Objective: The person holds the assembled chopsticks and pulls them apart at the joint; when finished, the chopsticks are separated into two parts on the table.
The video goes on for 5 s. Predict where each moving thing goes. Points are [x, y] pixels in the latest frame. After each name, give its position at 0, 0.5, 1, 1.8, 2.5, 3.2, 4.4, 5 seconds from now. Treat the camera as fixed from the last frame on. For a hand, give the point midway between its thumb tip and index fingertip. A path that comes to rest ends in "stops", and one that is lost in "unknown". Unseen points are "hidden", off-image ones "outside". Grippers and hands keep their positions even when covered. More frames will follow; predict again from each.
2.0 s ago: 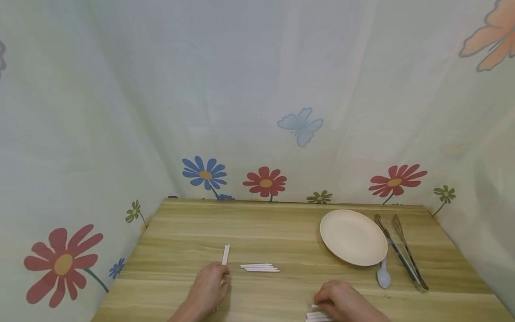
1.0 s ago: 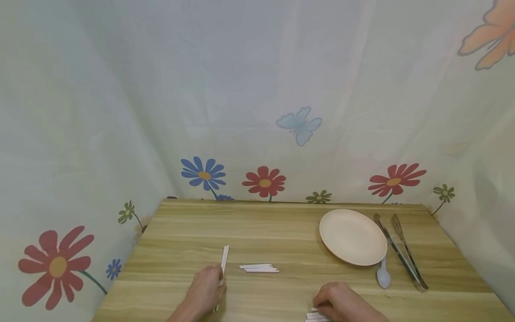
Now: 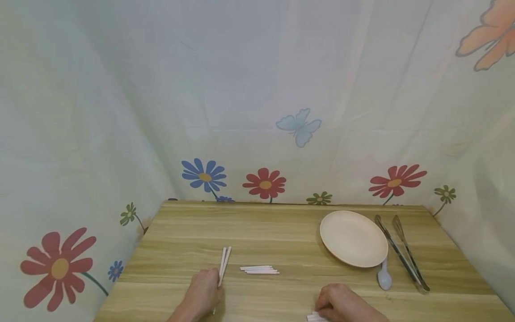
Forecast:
white chopstick handle half: [226, 261] [224, 260] [228, 258] [238, 250] [259, 252] [269, 257] [279, 264] [283, 266]
white chopstick tip half: [218, 292] [217, 288] [218, 282] [224, 272] [237, 265] [244, 265] [255, 266] [263, 266]
left hand: [215, 284] [214, 284] [218, 279] [222, 268] [235, 263] [242, 262] [254, 264] [261, 265]
right hand: [311, 310] [311, 311] [311, 309] [303, 286] [298, 272] [293, 268] [285, 265] [282, 268]

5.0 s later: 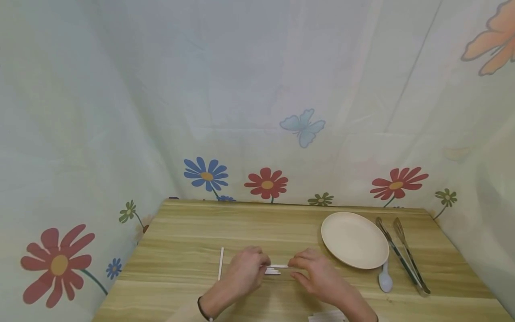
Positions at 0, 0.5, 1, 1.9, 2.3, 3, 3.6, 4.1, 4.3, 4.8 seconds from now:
white chopstick handle half: [285, 267] [288, 271] [301, 270] [325, 270] [325, 273] [327, 281] [328, 290] [329, 294] stops
white chopstick tip half: [265, 266] [269, 268] [263, 264] [252, 258] [255, 257] [256, 257] [259, 260] [260, 263] stops

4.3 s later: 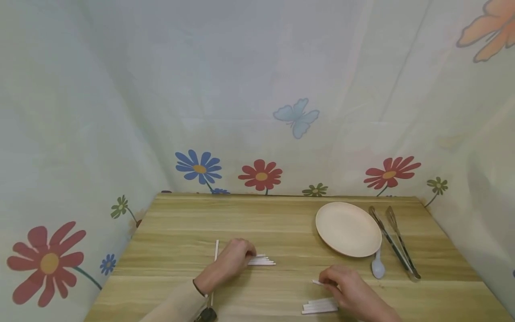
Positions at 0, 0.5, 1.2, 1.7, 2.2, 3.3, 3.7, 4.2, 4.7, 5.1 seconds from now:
white chopstick handle half: [323, 284] [323, 285] [324, 285] [322, 287] [320, 288] [318, 290] stops
left hand: [249, 253] [248, 253] [247, 254] [247, 254] [246, 252] [236, 256] [229, 259] [225, 262] [219, 266] [216, 267]
right hand: [315, 281] [314, 282] [315, 282] [313, 283] [311, 284] [309, 286] stops

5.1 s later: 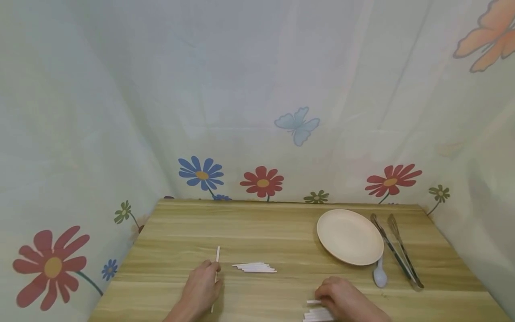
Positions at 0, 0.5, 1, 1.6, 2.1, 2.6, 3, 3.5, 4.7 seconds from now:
white chopstick handle half: [217, 259] [217, 261] [217, 260] [218, 260] [219, 261] [219, 256] [221, 250] [233, 246] [260, 246]
white chopstick tip half: [213, 300] [214, 296] [214, 295] [213, 296] [213, 295] [210, 286] [210, 274] [217, 263] [237, 252]
left hand: [217, 273] [215, 274] [213, 278] [213, 278] [211, 279] [209, 276] [211, 265] [216, 258] [238, 248]
right hand: [310, 298] [310, 299] [310, 300] [309, 299] [312, 300] [311, 300] [312, 299] [308, 291] [297, 262]

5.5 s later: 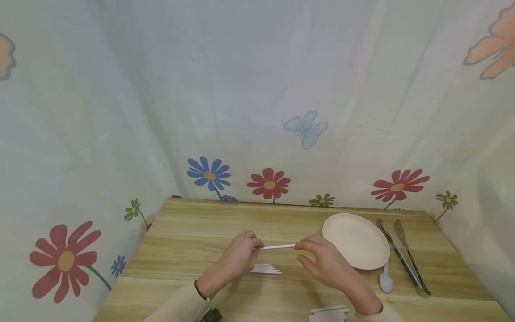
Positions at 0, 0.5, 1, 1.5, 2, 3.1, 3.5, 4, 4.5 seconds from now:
white chopstick handle half: [281, 247] [286, 248] [290, 251] [291, 256] [335, 254] [328, 261] [328, 267] [329, 276] [328, 283]
white chopstick tip half: [257, 249] [264, 249] [269, 251] [271, 254] [234, 240] [252, 247] [254, 249] [255, 253] [257, 257]
left hand: [257, 246] [264, 246] [269, 248] [270, 251] [232, 238] [250, 246] [251, 246] [252, 250] [252, 254]
right hand: [290, 251] [287, 250] [286, 250] [287, 252] [326, 249] [321, 259] [322, 265] [324, 273] [321, 281]

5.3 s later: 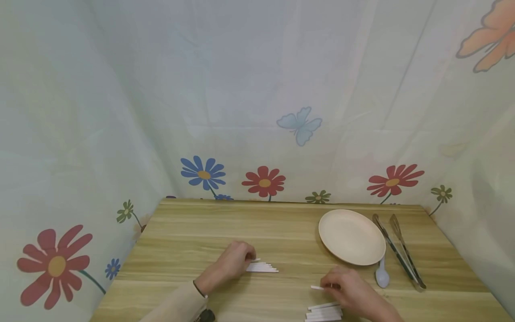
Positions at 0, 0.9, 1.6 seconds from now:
white chopstick handle half: [323, 289] [320, 295] [321, 299]
right hand: [315, 285] [314, 292] [313, 296]

